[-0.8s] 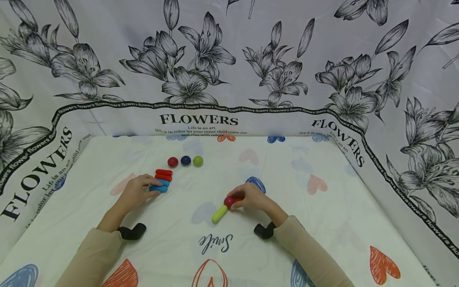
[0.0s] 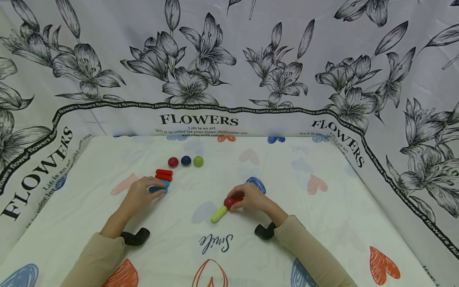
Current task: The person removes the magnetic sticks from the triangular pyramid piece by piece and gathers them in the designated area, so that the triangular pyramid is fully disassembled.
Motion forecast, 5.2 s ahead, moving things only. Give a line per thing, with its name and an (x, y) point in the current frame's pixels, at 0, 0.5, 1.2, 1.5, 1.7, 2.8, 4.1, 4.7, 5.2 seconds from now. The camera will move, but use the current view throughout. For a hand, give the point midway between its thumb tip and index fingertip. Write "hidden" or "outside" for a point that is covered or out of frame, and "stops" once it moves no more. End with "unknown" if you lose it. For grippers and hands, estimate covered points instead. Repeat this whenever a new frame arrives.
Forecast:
lime green magnetic stick: (219, 214) (215, 214) (214, 212) (214, 212) (215, 212) (215, 211) (205, 214) (191, 207) (182, 204)
left hand: (159, 190) (171, 195) (191, 206) (199, 210) (203, 212) (213, 213) (204, 216) (189, 210) (180, 207)

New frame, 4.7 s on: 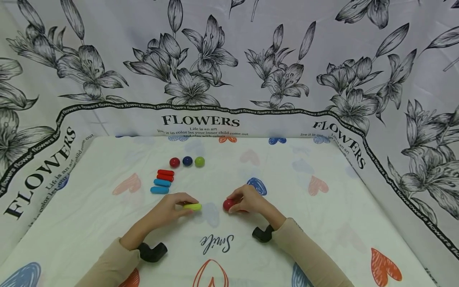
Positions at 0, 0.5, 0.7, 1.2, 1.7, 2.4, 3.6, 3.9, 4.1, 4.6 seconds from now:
lime green magnetic stick: (192, 207) (184, 204) (178, 202) (167, 201) (159, 200) (157, 197) stops
left hand: (190, 210) (181, 207) (176, 205) (164, 204) (156, 202) (153, 199) (157, 197) (162, 197) (171, 200) (192, 214)

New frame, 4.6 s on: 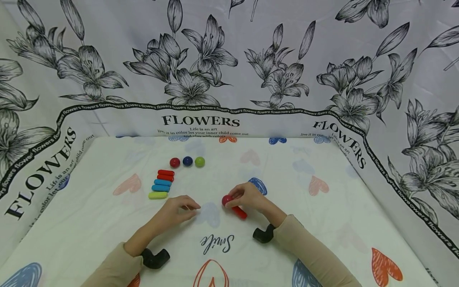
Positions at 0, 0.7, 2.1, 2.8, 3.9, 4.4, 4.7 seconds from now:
red magnetic ball: (227, 201) (225, 200) (221, 199) (221, 199) (223, 181) (219, 170) (217, 166)
red magnetic stick: (239, 212) (232, 216) (222, 216) (222, 216) (223, 220) stops
left hand: (192, 214) (211, 217) (220, 217) (220, 217) (222, 220) stops
right hand: (222, 203) (220, 202) (217, 201) (216, 200) (218, 181) (214, 170) (213, 166)

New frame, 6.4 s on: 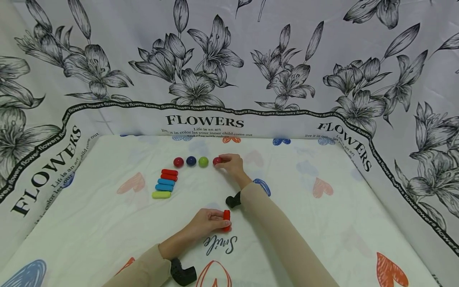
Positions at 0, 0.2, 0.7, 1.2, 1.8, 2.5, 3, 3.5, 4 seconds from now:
red magnetic stick: (227, 221) (227, 221) (226, 221) (226, 220) (217, 214) (193, 206) (178, 201) (165, 201) (158, 203)
left hand: (224, 221) (224, 221) (224, 221) (224, 221) (214, 213) (190, 206) (175, 204) (163, 205) (155, 207)
right hand: (212, 161) (212, 161) (214, 160) (221, 162) (225, 168) (227, 181) (227, 185) (227, 189) (227, 191)

